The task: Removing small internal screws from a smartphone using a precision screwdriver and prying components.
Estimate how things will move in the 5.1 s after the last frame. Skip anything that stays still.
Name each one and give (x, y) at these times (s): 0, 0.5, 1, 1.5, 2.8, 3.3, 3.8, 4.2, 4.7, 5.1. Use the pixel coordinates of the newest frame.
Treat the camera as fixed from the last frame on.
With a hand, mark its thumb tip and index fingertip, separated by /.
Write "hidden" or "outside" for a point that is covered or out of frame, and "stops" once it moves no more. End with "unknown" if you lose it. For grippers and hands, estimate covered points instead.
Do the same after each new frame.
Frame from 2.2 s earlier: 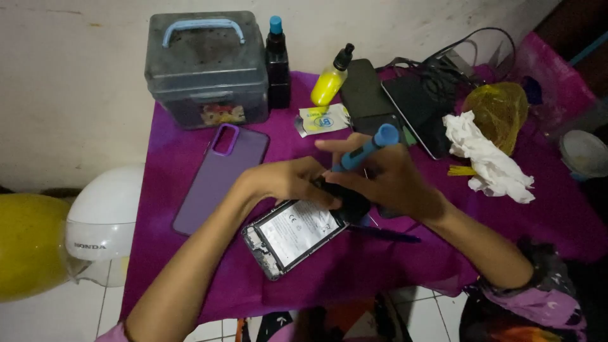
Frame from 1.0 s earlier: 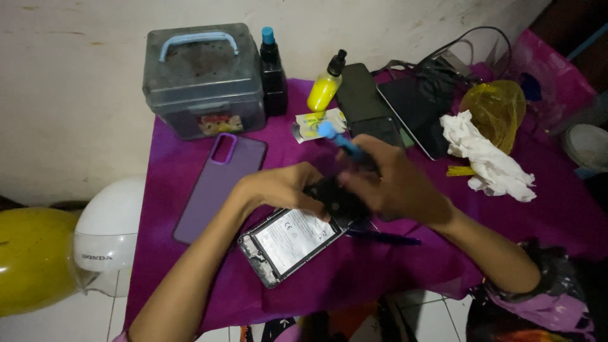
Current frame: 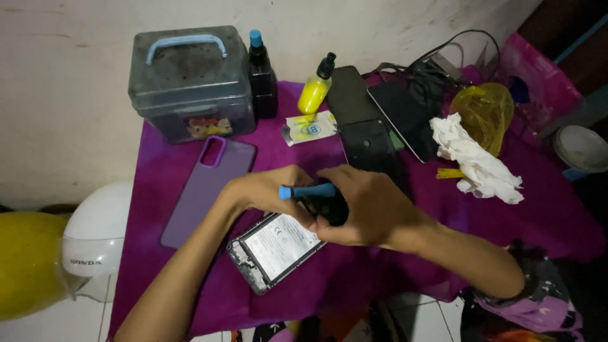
blue precision screwdriver: (310, 191) (329, 190) (371, 144) (349, 149) (308, 180) (422, 117) (406, 170) (403, 188) stops
opened smartphone with exposed battery: (285, 241) (287, 240) (290, 236) (276, 240) (254, 268) (283, 249) (286, 242) stops
black motherboard cover: (330, 204) (346, 190) hidden hidden hidden hidden hidden hidden hidden hidden
left hand: (325, 226)/(312, 214) (319, 224)/(311, 213) (326, 218)/(312, 217) (314, 225)/(295, 220) (278, 255)/(255, 250) (316, 224)/(304, 225) (311, 213)/(302, 214) (308, 231)/(304, 227) (303, 238)/(300, 228) (305, 237)/(298, 227)
right hand: (315, 223)/(317, 177) (328, 198)/(326, 162) (353, 156)/(335, 144) (342, 155)/(337, 142) (298, 192)/(298, 164) (404, 119)/(384, 128) (346, 184)/(351, 181) (350, 201)/(351, 190) stops

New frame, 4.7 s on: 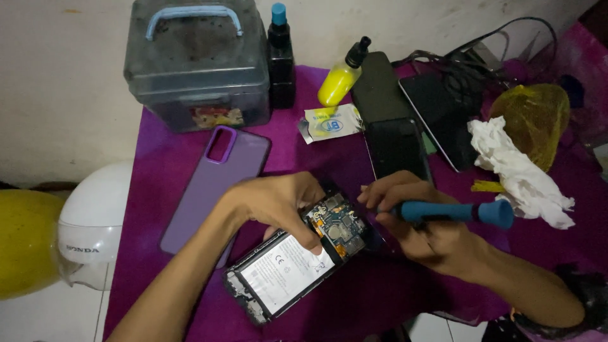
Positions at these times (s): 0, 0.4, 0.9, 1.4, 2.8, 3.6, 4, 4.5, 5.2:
blue precision screwdriver: (445, 211) (441, 209) (439, 211) (440, 214) (409, 224) (399, 199) (398, 212) (409, 208) (400, 201)
right hand: (379, 217)/(384, 205) (377, 219)/(382, 203) (377, 220)/(381, 205) (376, 222)/(380, 207) (361, 238)/(348, 196) (367, 218)/(363, 200) (374, 234)/(371, 193) (361, 225)/(368, 192) (382, 229)/(394, 153)

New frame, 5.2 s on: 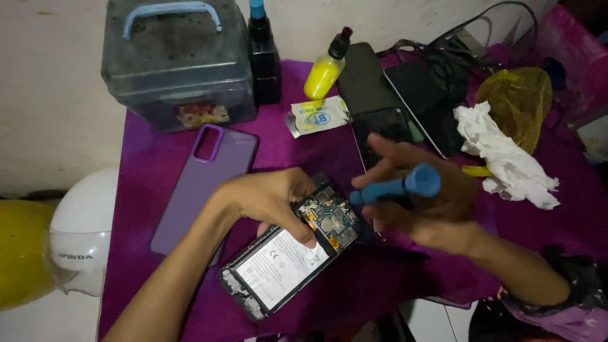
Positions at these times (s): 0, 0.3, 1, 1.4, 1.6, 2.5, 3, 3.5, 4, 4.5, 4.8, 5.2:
blue precision screwdriver: (389, 189) (407, 196) (400, 189) (397, 178) (401, 170) (404, 179) (400, 192) (404, 179) (396, 192) (402, 184) stops
left hand: (313, 244)/(305, 226) (314, 245)/(305, 229) (312, 245)/(313, 233) (313, 245)/(315, 233) (314, 245)/(310, 233) (314, 246)/(307, 234) (313, 246)/(311, 235) (313, 247)/(314, 236) (313, 247)/(302, 231) (313, 246)/(309, 232) stops
right hand: (374, 217)/(381, 142) (358, 221)/(371, 192) (363, 212)/(364, 168) (353, 204)/(355, 173) (356, 193)/(358, 161) (361, 198)/(355, 171) (357, 209)/(352, 173) (353, 214)/(363, 179) (353, 210)/(347, 178) (352, 212)/(349, 172) (356, 204)/(347, 187) (356, 201)/(349, 193)

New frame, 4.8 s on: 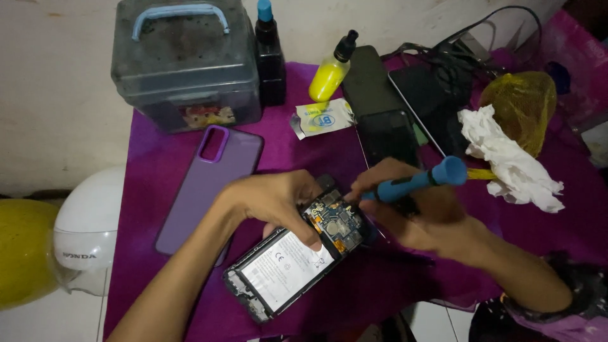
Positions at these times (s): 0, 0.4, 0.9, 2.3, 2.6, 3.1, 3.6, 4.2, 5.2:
blue precision screwdriver: (409, 184) (413, 183) (430, 174) (430, 113) (430, 113) (448, 141) (405, 216) (400, 218) (377, 218)
left hand: (318, 249)/(317, 237) (318, 248)/(318, 236) (317, 248)/(306, 235) (319, 251)/(318, 243) (318, 251)/(319, 244) (318, 248)/(300, 229) (320, 249)/(304, 230) (329, 256)/(316, 238) (324, 249)/(315, 233)
right hand: (363, 206)/(353, 189) (363, 203)/(355, 194) (374, 195)/(360, 197) (399, 185)/(413, 141) (394, 184)/(411, 141) (397, 178)/(401, 179) (363, 236)/(358, 218) (360, 228)/(352, 216) (346, 233)/(338, 214)

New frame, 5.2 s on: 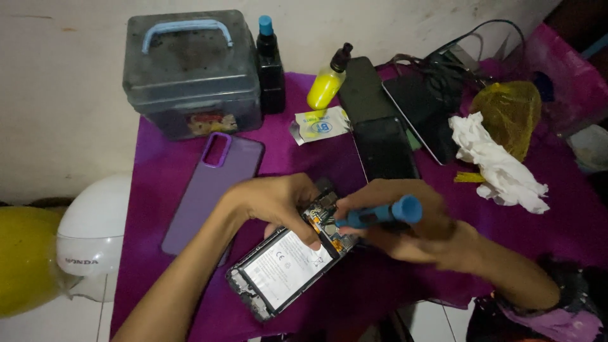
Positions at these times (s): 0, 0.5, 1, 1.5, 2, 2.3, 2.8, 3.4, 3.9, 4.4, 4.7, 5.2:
blue precision screwdriver: (372, 216) (373, 231) (377, 211) (362, 233) (364, 227) (385, 222) (382, 209) (389, 225) (386, 209) (369, 198) (368, 200) (372, 202)
right hand: (343, 231)/(336, 212) (335, 245)/(326, 212) (340, 234)/(332, 220) (343, 242)/(330, 229) (354, 243)/(348, 214) (344, 248)/(339, 220) (344, 248)/(346, 212) (381, 250)/(360, 214) (355, 263)/(351, 199) (343, 239)/(336, 207) (347, 225)/(337, 203) (340, 220)/(328, 183)

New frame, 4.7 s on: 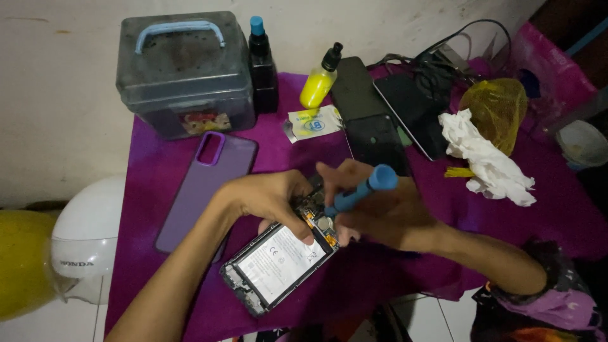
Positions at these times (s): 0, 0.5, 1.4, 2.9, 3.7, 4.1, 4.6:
blue precision screwdriver: (356, 194) (361, 197) (367, 206) (366, 209) (365, 218) (366, 205) (361, 197)
right hand: (337, 219)/(327, 198) (330, 216)/(318, 179) (333, 216)/(325, 193) (334, 219)/(323, 199) (332, 225)/(324, 207) (332, 216)/(327, 193) (341, 218)/(327, 186)

